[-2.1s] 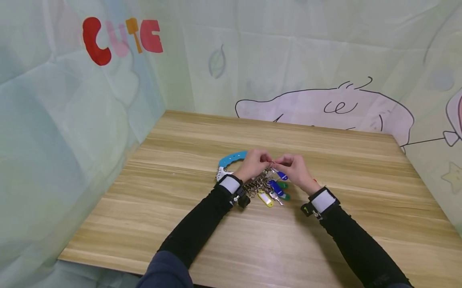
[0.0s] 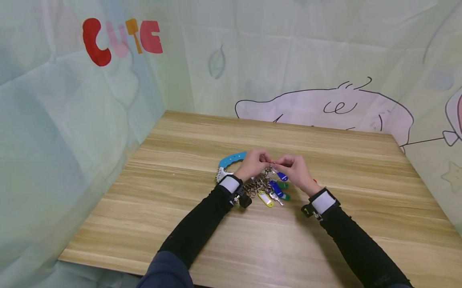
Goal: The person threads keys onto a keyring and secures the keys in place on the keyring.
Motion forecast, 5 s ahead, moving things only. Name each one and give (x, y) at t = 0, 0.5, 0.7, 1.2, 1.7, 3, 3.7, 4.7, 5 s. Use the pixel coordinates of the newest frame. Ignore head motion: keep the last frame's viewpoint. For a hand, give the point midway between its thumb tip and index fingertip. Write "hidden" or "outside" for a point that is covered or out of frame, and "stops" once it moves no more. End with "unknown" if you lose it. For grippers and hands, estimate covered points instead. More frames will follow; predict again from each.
key with red tag: (315, 182) (315, 182) (315, 182) (315, 182) (315, 182) (315, 182) (315, 182) (306, 174) (303, 166)
right hand: (264, 165) (264, 165) (264, 166) (265, 165) (264, 164) (264, 169) (292, 165) (293, 168) (286, 156)

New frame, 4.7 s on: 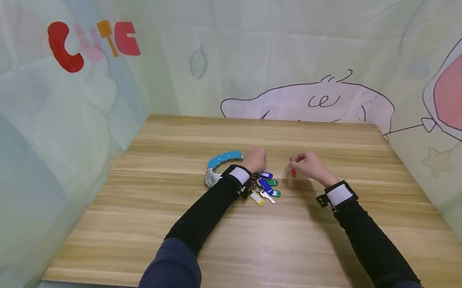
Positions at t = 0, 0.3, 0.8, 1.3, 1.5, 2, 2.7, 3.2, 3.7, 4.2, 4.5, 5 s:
key with red tag: (293, 170) (289, 163) (262, 160) (261, 161) stops
right hand: (281, 165) (273, 153) (250, 165) stops

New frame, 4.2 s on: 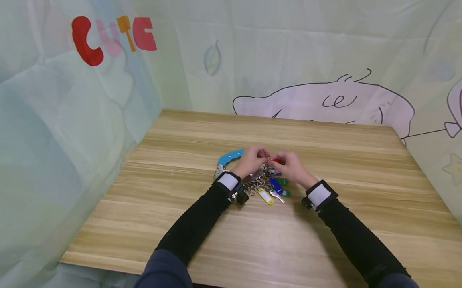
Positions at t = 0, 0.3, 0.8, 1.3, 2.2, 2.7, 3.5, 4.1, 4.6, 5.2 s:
key with red tag: (274, 161) (274, 161) (273, 163) (274, 165) (277, 167) (277, 167) (279, 169) (280, 169) (281, 169) (277, 166)

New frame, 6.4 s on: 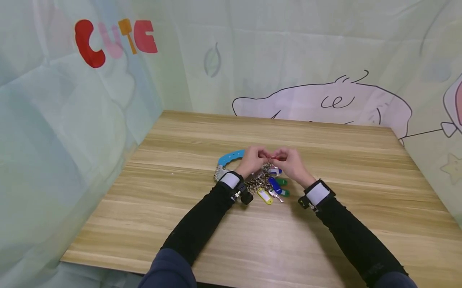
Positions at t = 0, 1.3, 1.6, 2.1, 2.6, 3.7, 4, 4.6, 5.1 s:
key with red tag: (276, 164) (274, 163) (275, 165) (276, 164) (275, 165) (276, 165) (279, 162) (287, 160) (286, 164)
right hand: (262, 160) (261, 160) (261, 159) (262, 159) (262, 159) (263, 161) (265, 161) (272, 154) (272, 158)

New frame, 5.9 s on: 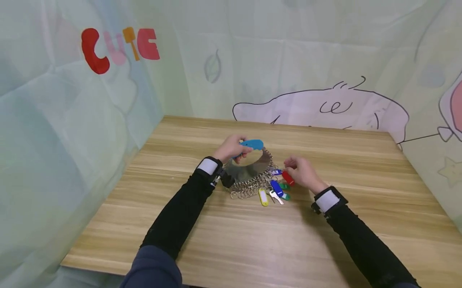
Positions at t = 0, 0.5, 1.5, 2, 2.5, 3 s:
metal keyring disc with blue handle and tagged keys: (249, 166) (256, 144) (251, 132) (251, 132) (248, 131) (247, 130)
key with red tag: (288, 178) (287, 174) (286, 165) (280, 162) (283, 161) (285, 159)
key with blue tag: (276, 172) (277, 172) (279, 171) (278, 171) (278, 171) (278, 160)
left hand: (240, 149) (250, 126) (249, 112) stops
right hand: (275, 166) (261, 161) (261, 163) (261, 165) (264, 167) (266, 164)

